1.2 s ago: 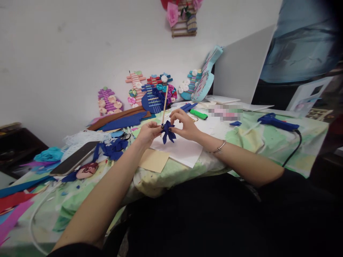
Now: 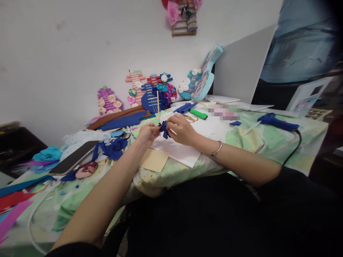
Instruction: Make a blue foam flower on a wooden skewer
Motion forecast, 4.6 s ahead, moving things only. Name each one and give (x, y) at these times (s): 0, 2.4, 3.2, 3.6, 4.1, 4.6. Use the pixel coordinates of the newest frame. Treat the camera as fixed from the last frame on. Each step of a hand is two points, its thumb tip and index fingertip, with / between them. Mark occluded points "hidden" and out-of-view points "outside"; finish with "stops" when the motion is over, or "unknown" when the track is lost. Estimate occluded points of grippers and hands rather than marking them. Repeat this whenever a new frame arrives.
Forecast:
blue foam flower: (164, 129) (168, 132) (171, 134) stops
wooden skewer: (159, 109) (168, 111) (179, 113) (180, 117) stops
left hand: (163, 127)/(153, 127) (165, 127)/(156, 128) (171, 124)/(162, 129) (170, 127)/(163, 129) stops
right hand: (168, 127)/(167, 130) (191, 119)/(182, 138) (169, 125)/(169, 127) (171, 125)/(170, 127) stops

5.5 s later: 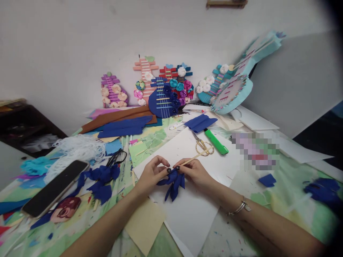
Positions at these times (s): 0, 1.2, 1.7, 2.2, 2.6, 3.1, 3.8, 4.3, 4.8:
blue foam flower: (174, 181) (177, 182) (179, 176) (179, 180) (178, 180) (178, 181) stops
wooden skewer: (192, 158) (203, 162) (205, 160) (204, 164) (205, 166) stops
left hand: (172, 169)/(166, 166) (177, 173)/(168, 166) (178, 167)/(170, 160) (177, 172)/(169, 163) (177, 173)/(169, 164) (177, 172)/(169, 163) (176, 174)/(170, 162) (176, 177)/(170, 163) (175, 177)/(170, 163)
right hand: (176, 168)/(174, 169) (181, 170)/(176, 169) (184, 166)/(183, 164) (183, 171)/(182, 168) (181, 169)/(180, 167) (182, 170)/(181, 164) (184, 173)/(183, 165) stops

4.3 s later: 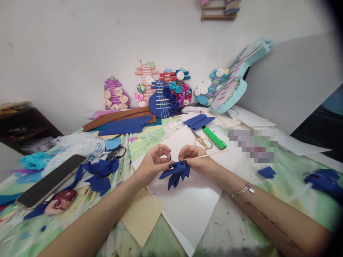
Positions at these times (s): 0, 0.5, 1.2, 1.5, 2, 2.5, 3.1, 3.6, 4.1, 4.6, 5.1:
blue foam flower: (177, 173) (176, 172) (176, 172) (176, 172) (176, 171) (177, 167) (175, 171) (180, 175) (178, 172) (171, 159) (176, 167)
wooden skewer: (203, 156) (202, 156) (202, 157) (201, 157) (201, 157) (201, 156) (198, 153) (189, 176) (190, 169) (192, 134) (173, 155)
left hand: (174, 165)/(169, 153) (173, 165)/(168, 154) (173, 166)/(168, 155) (173, 167)/(169, 155) (174, 167)/(170, 155) (174, 164)/(171, 155) (175, 179)/(179, 159) (170, 176)/(182, 166) (174, 171)/(181, 169) (168, 156)/(164, 155) (175, 166)/(173, 161)
right hand: (183, 163)/(181, 156) (182, 163)/(180, 157) (181, 164)/(180, 157) (181, 165)/(180, 158) (181, 165)/(180, 158) (183, 163)/(182, 156) (193, 141)/(192, 138) (202, 160)/(194, 158) (199, 164)/(196, 166) (200, 146)/(199, 143) (179, 171)/(179, 164)

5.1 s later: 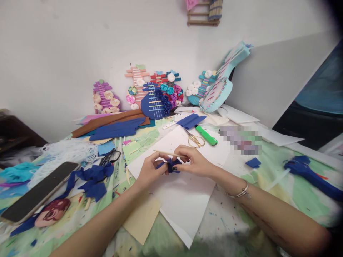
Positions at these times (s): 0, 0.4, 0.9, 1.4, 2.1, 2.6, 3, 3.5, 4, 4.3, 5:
wooden skewer: (168, 153) (167, 154) (166, 158) (170, 154) (178, 150) (172, 157) (171, 156) (168, 153) (173, 148) (169, 151) (166, 156)
left hand: (170, 165)/(168, 160) (172, 166)/(173, 163) (175, 166)/(176, 165) (173, 168)/(173, 164) (174, 165)/(169, 163) (174, 165)/(170, 162) (176, 168)/(171, 168) (175, 167)/(172, 166) (174, 165)/(170, 167) (173, 164)/(168, 166) (172, 162)/(172, 159)
right hand: (174, 168)/(174, 162) (175, 166)/(174, 162) (175, 172)/(175, 165) (174, 165)/(179, 163) (176, 161)/(182, 159) (174, 163)/(180, 160) (174, 163)/(180, 161) (176, 168)/(175, 160) (176, 165)/(177, 159) (177, 162)/(176, 161) (176, 161)/(173, 162)

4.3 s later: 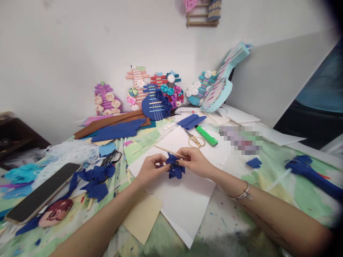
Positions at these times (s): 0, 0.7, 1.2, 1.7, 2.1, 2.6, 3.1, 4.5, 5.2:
wooden skewer: (169, 152) (166, 156) (169, 158) (169, 158) (171, 158) stops
left hand: (173, 165)/(169, 166) (172, 163)/(173, 160) (170, 161)/(169, 158) (170, 161)/(169, 156) (168, 157)/(169, 158) (169, 161)/(168, 158) (170, 164)/(169, 159) (173, 163)/(172, 159) (170, 162)/(170, 161)
right hand: (177, 163)/(177, 162) (177, 162)/(173, 163) (179, 154)/(178, 157) (179, 154)/(178, 157) (179, 156)/(178, 158) (178, 156)/(178, 158) (175, 159)/(180, 161) (176, 157)/(184, 162) (175, 157)/(183, 162)

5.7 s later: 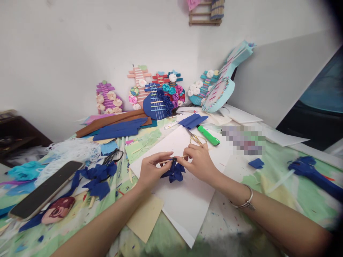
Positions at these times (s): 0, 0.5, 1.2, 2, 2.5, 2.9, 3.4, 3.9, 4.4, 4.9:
blue foam flower: (175, 171) (175, 169) (176, 168) (173, 162) (170, 159) (172, 158) (173, 160) (175, 161) (175, 167) (174, 168)
left hand: (172, 162)/(173, 154) (174, 163)/(174, 155) (173, 162)/(173, 158) (170, 161)/(174, 157) (168, 162)/(170, 156) (169, 160)/(171, 158) (170, 161)/(171, 161) (171, 162)/(175, 162) (173, 166)/(177, 166) (172, 166)/(175, 167)
right hand: (176, 157)/(187, 162) (177, 157)/(186, 159) (178, 157)/(185, 157) (178, 157)/(183, 157) (177, 160)/(181, 158) (177, 158)/(181, 158) (178, 157)/(183, 158) (177, 159)/(182, 159) (177, 162)/(183, 162) (179, 162)/(181, 165)

